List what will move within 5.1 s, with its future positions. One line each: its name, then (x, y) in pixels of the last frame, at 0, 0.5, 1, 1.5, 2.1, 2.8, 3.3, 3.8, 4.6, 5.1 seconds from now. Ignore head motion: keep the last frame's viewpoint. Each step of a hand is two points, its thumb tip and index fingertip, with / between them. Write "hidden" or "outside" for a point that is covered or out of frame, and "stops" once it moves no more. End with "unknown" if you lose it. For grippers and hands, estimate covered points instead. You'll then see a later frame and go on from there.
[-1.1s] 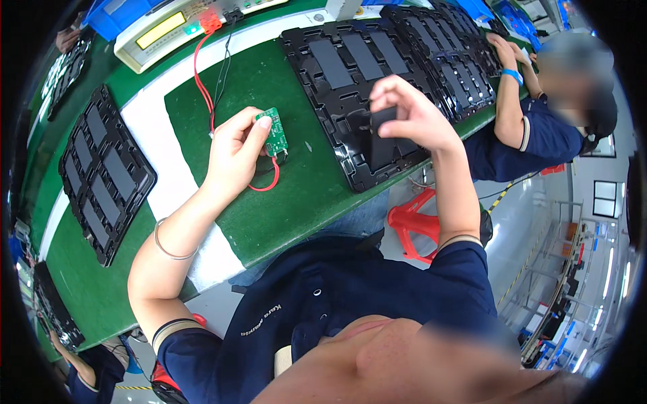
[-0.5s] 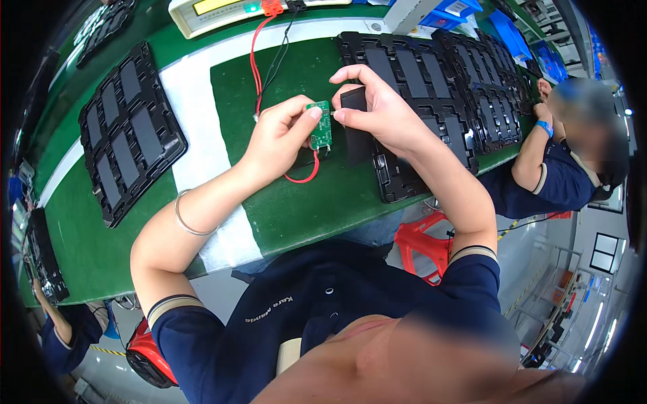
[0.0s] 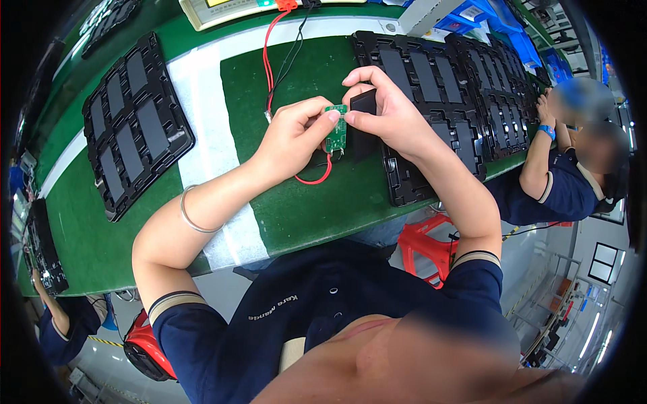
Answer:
flat black battery cell: (364, 124) (364, 127) (365, 126) (364, 125) (362, 127) (426, 147) (416, 153) (416, 153) (441, 155) (458, 90)
black plastic battery tray: (421, 111) (421, 111) (421, 111) (421, 111) (421, 111) (421, 111) (421, 111) (420, 112) (449, 109) (429, 26)
right hand: (346, 119)/(346, 85) (348, 123)/(346, 89) (348, 123)/(347, 91) (346, 121)/(345, 94) (343, 119)/(343, 91) (417, 134)/(422, 114) (434, 140)/(438, 121) (473, 164)/(482, 170) (514, 164)/(504, 138) (558, 106)/(535, 68)

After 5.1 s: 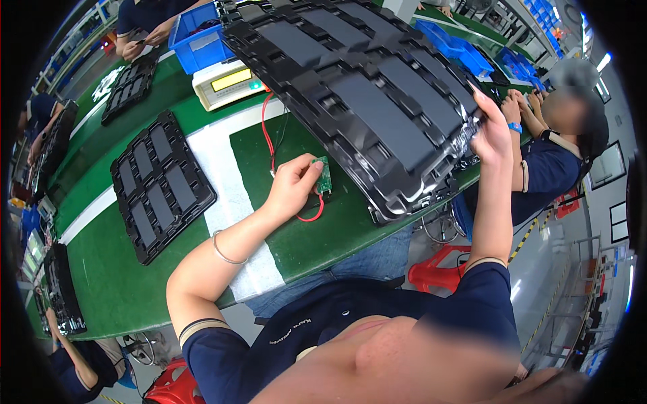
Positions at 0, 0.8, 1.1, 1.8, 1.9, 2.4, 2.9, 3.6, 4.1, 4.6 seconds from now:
black plastic battery tray: (362, 83) outside outside (279, 11) (279, 11) (279, 11) hidden hidden hidden hidden
flat black battery cell: hidden (359, 126) (359, 126) (359, 126) (359, 126) (365, 130) (350, 143) (335, 160) stops
right hand: (481, 94)/(455, 76) outside outside (352, 36)/(353, 33) (358, 83)/(359, 84) (345, 104)/(353, 107) (340, 127)/(334, 114) (325, 162)/(324, 139) stops

